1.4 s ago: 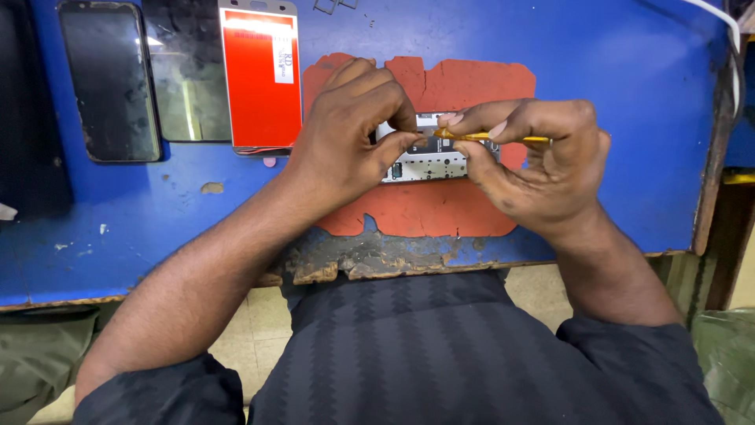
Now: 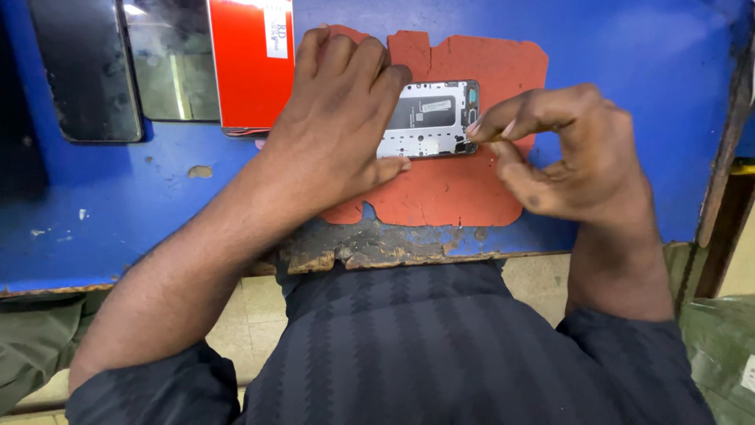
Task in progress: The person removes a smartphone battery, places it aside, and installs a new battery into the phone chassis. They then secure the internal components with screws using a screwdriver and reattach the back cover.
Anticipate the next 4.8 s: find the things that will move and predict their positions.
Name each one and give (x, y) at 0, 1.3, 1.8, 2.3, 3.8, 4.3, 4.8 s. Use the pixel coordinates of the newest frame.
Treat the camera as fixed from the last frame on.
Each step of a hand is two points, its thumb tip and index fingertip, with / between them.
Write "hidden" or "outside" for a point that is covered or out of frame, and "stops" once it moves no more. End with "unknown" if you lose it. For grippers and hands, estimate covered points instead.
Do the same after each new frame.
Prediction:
gold precision screwdriver: (500, 138) (483, 153) (480, 154) (490, 149) (522, 53) (520, 65) (516, 81)
left hand: (401, 167)/(399, 75) (403, 172)/(404, 77) (402, 170)/(403, 78) (402, 170)/(403, 77) (417, 93)/(407, 73) (417, 95)/(403, 84) (425, 141)/(424, 70)
right hand: (497, 133)/(527, 115) (477, 171)/(491, 155) (467, 166)/(483, 144) (466, 164)/(484, 144) (492, 57)/(576, 10) (496, 69)/(572, 36) (501, 84)/(565, 53)

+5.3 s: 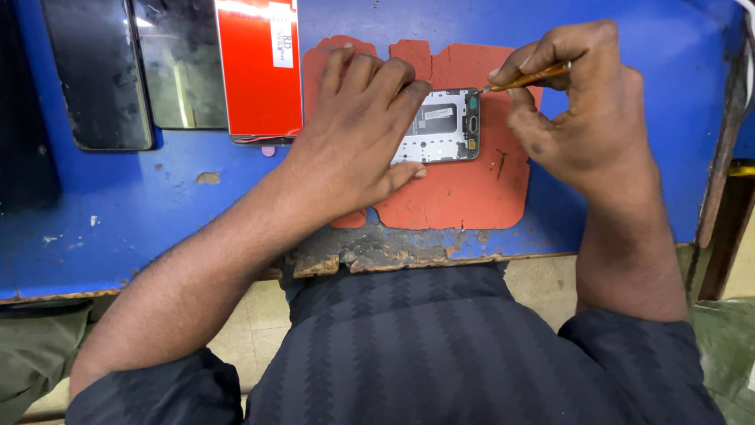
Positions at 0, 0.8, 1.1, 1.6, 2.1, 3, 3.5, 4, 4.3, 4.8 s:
gold precision screwdriver: (531, 78) (515, 78) (524, 77) (523, 77) (514, 85) (501, 88) outside outside (499, 47) (498, 57)
left hand: (418, 175)/(422, 85) (409, 175)/(414, 91) (409, 180)/(416, 91) (414, 181)/(416, 92) (413, 180)/(416, 93) (412, 179)/(413, 95) (373, 70)/(366, 55) (374, 63)/(365, 44) (413, 94)/(403, 63) (409, 86)/(396, 78)
right hand: (515, 82)/(547, 60) (481, 89)/(504, 67) (487, 90)/(510, 64) (486, 91)/(506, 70) (481, 97)/(499, 78) (477, 97)/(492, 61) outside (470, 2)/outside (484, 50)/(546, 31) (480, 60)/(538, 42)

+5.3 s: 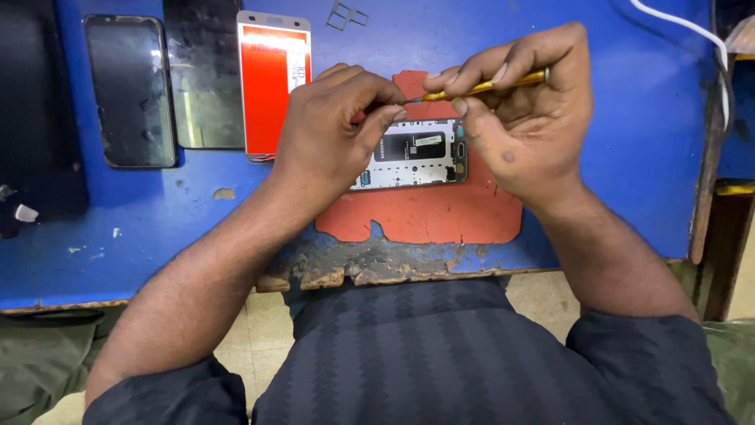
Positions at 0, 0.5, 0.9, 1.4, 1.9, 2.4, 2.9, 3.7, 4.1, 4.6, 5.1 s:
gold precision screwdriver: (481, 87) (480, 89) (520, 86) (505, 164) (502, 170) (493, 182) (491, 186) (487, 183) (484, 178) (507, 83) (490, 120)
left hand: (403, 109)/(392, 105) (403, 110)/(393, 102) (400, 109)/(388, 102) (401, 167)/(404, 164) (404, 168)/(404, 166) (405, 169)/(406, 168) (406, 170)/(407, 170) (406, 172)/(406, 170) (406, 173)/(406, 171) (417, 151)/(405, 136) (417, 143)/(398, 129)
right hand: (468, 94)/(511, 75) (473, 95)/(514, 79) (504, 85)/(562, 79) (497, 160)/(526, 146) (485, 168)/(509, 158) (474, 180)/(490, 165) (475, 183)/(488, 168) (470, 187)/(483, 172) (466, 186)/(478, 164) (487, 90)/(542, 64) (479, 125)/(531, 101)

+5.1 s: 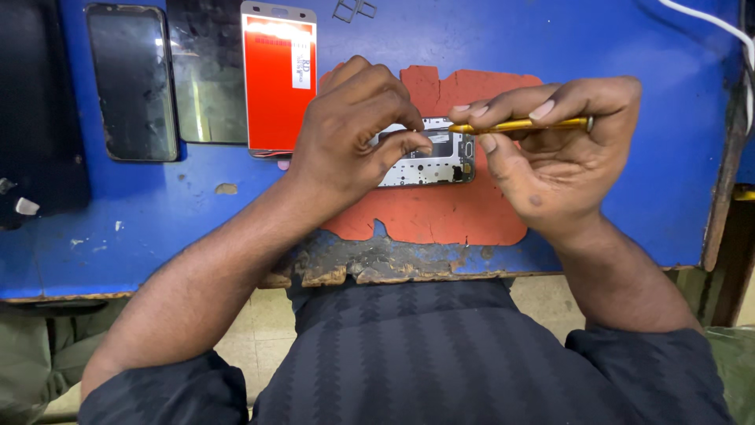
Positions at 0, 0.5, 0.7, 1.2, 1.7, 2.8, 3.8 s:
gold precision screwdriver: (507, 125) (500, 128) (506, 126) (508, 122) (520, 120) (533, 117) (520, 146)
left hand: (429, 145)/(409, 130) (430, 149)/(408, 136) (429, 149)/(408, 134) (426, 137)/(416, 128) (425, 137)/(420, 127) (406, 110)/(410, 101) (406, 106)/(386, 112)
right hand: (495, 129)/(552, 107) (488, 131)/(542, 111) (493, 128)/(550, 109) (495, 124)/(553, 105) (503, 123)/(562, 102) (513, 118)/(577, 95) (504, 149)/(532, 128)

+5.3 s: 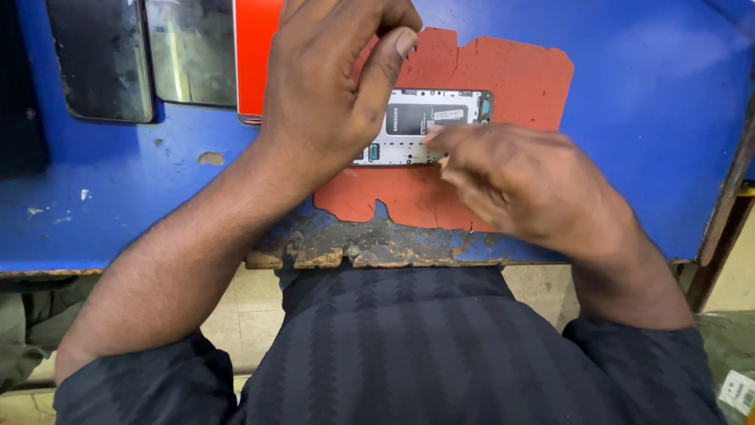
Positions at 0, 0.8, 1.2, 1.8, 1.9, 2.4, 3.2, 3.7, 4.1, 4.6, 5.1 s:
gold precision screwdriver: (454, 165) (442, 183) (444, 169) (567, 91) (558, 96) (545, 101) (553, 91) (552, 99) (496, 109) (489, 104) (470, 103)
opened smartphone chassis: (420, 128) (420, 128) (420, 128) (420, 128) (420, 128) (420, 128) (420, 128) (430, 131) (443, 139) stops
left hand: (396, 35)/(398, 43) (398, 24)/(400, 23) (400, 33)/(405, 27) (429, 87)/(416, 76) (434, 94)/(418, 82) (440, 96)/(422, 87) (445, 139)/(445, 63) (410, 175)/(413, 85) (415, 157)/(416, 74) (412, 152)/(411, 85) (410, 151)/(410, 79)
right hand: (450, 178)/(463, 161) (446, 183)/(452, 167) (448, 183)/(455, 161) (535, 96)/(609, 76) (533, 99)/(613, 81) (510, 105)/(590, 83) (522, 95)/(601, 71) (528, 104)/(594, 78) (484, 106)/(523, 93) (463, 102)/(491, 89) (443, 110)/(471, 89)

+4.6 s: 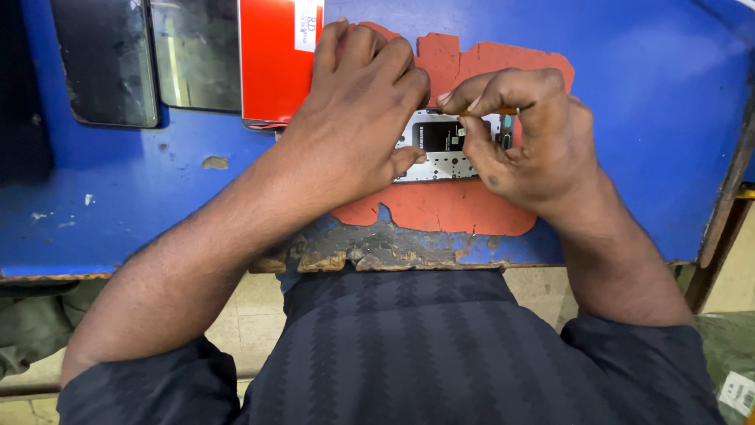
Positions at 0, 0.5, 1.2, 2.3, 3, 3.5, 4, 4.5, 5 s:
gold precision screwdriver: (491, 111) (472, 110) (476, 113) (458, 112) (579, 18) (586, 14) (546, 11) (564, 25) (564, 25)
replacement screen with red film: (281, 51) (281, 51) (281, 51) (281, 51) (281, 51) (282, 48) (283, 46) (355, 46) (438, 71)
right hand: (464, 109)/(492, 96) (445, 116)/(472, 97) (450, 118)/(465, 96) (439, 121)/(440, 97) (596, 11)/outside (570, 20)/(573, 5) (551, 29)/(558, 7) (468, 111)/(488, 35) (479, 125)/(495, 16)

